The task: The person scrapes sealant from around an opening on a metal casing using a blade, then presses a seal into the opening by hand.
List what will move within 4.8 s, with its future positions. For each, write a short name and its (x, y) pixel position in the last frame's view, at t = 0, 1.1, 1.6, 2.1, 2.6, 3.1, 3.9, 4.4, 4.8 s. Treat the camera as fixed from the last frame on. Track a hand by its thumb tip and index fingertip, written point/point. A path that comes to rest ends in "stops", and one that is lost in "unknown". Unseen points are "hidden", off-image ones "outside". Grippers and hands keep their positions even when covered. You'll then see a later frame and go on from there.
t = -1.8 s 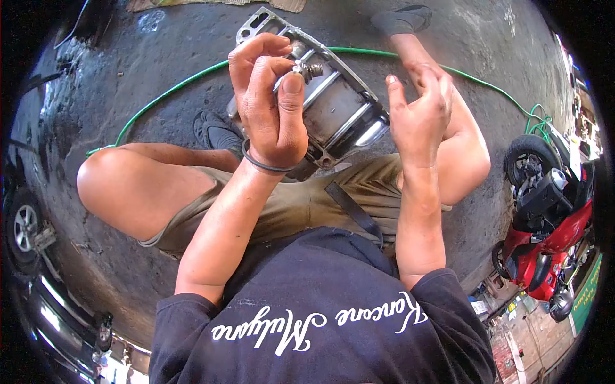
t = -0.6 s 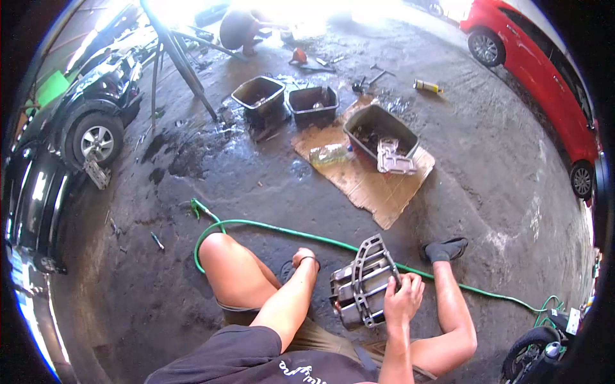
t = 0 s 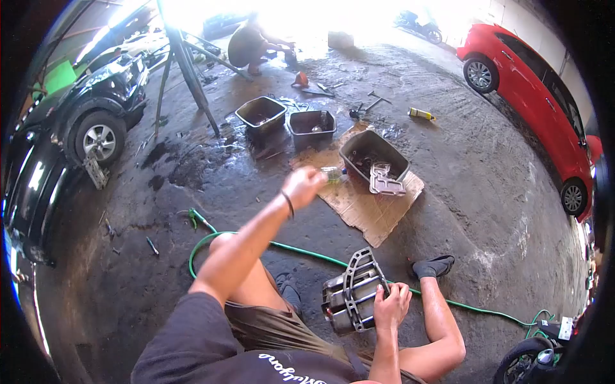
metal oil pan casing: (355, 293) (361, 290) (364, 288) (365, 288) (366, 288) (370, 286) (380, 287) (396, 280) (396, 282)
left hand: (325, 177)/(317, 181) (349, 258)/(345, 254) (358, 262)/(355, 254) (359, 264)/(355, 255) (360, 265)/(356, 254) (358, 266)/(354, 255) (350, 254)/(349, 252) (356, 272)/(353, 269) (356, 271)/(353, 269)
right hand: (380, 288)/(389, 288) (385, 286)/(393, 286) (387, 285)/(395, 284) (389, 284)/(396, 283) (388, 284)/(396, 283) (389, 283)/(398, 281) (404, 271)/(413, 271) (432, 257)/(431, 259) (432, 257)/(430, 259)

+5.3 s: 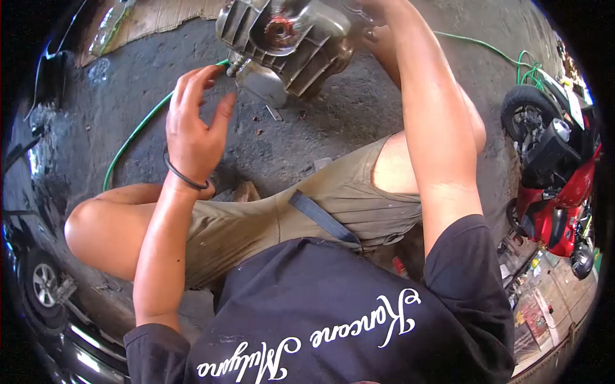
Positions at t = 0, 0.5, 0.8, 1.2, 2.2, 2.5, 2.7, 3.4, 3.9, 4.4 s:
metal oil pan casing: (286, 43) (284, 46) (282, 47) (284, 42) (261, 92) (253, 84) (276, 78) (268, 85) (259, 88) (240, 90)
left hand: (231, 95)/(219, 68) (256, 96)/(270, 43) (262, 85)/(261, 56) (219, 67)/(234, 74) (192, 106)/(217, 120) (184, 103)/(194, 115) (178, 107)/(168, 103) (191, 133)/(181, 123) (159, 117)/(155, 109) (148, 117)/(147, 110)
right hand: outside outside outside outside (257, 25)/(282, 31) (265, 23)/(289, 29) (260, 23)/(282, 28) (242, 30)/(269, 37) (233, 27)/(255, 22) (219, 31)/(237, 30)

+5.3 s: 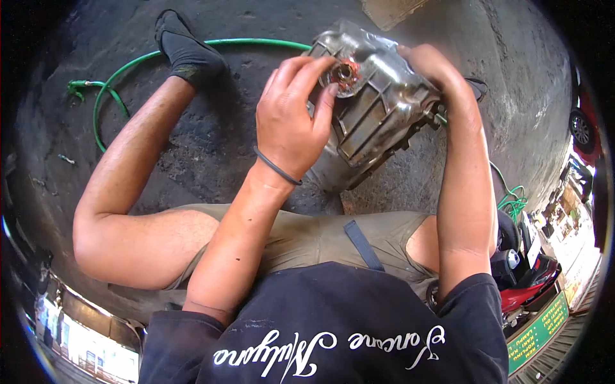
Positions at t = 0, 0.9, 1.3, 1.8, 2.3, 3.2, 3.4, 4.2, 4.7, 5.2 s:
metal oil pan casing: (370, 101) (377, 122) (374, 124) (373, 123) (373, 124) (375, 128) (373, 127) (373, 121) (367, 124) (369, 124)
left hand: (331, 87)/(328, 66) (370, 137)/(371, 130) (367, 144)/(368, 138) (363, 147)/(364, 142) (363, 146)/(363, 143) (372, 133)/(378, 126) (367, 121)/(376, 114) (364, 156)/(389, 148) (357, 152)/(379, 137) (359, 150)/(373, 138)
right hand: (392, 47)/(404, 59) (415, 80)/(415, 93) stops

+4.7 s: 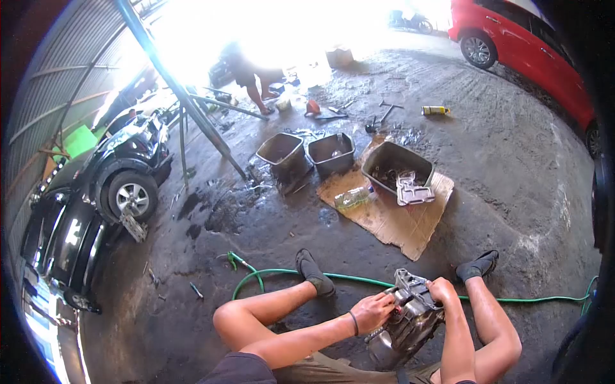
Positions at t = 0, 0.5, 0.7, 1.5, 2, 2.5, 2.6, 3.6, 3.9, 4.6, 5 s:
left hand: (385, 318)/(394, 308) (385, 317)/(391, 309) (386, 316)/(392, 308) (387, 314)/(391, 309) (391, 314)/(392, 306) (389, 274)/(386, 271) (387, 260)/(386, 258) (392, 316)/(386, 302) (392, 315)/(386, 304) (390, 313)/(388, 308) (390, 318)/(391, 311)

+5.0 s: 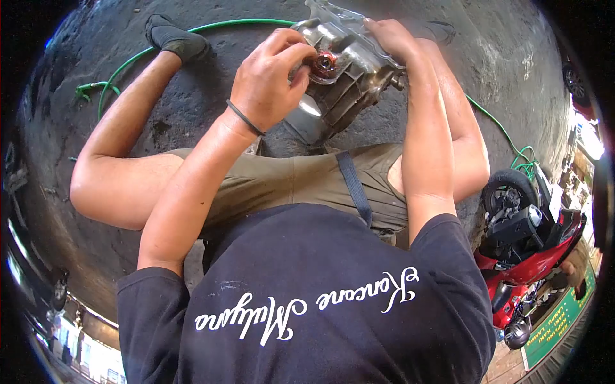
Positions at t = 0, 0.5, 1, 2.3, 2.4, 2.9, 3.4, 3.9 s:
metal oil pan casing: (341, 75) (340, 69) (289, 62) (270, 100) (270, 98) (258, 105) (249, 99) (282, 50)
flat metal scraper blade: hidden hidden hidden (317, 86) (317, 87) (336, 67) (360, 43) (387, 19)
left hand: (311, 70)/(311, 57) (306, 62)/(300, 51) outside (207, 76)/(204, 59) (208, 76)/(206, 55) (208, 83)/(203, 57) (197, 72)/(205, 52) (277, 11)/outside
right hand: (366, 23)/(369, 34) (362, 18)/(368, 31) outside/(303, 7) (317, 80)/(326, 75) (317, 82)/(325, 78) (324, 81)/(328, 79) (321, 84)/(326, 81) (396, 24)/(395, 23)

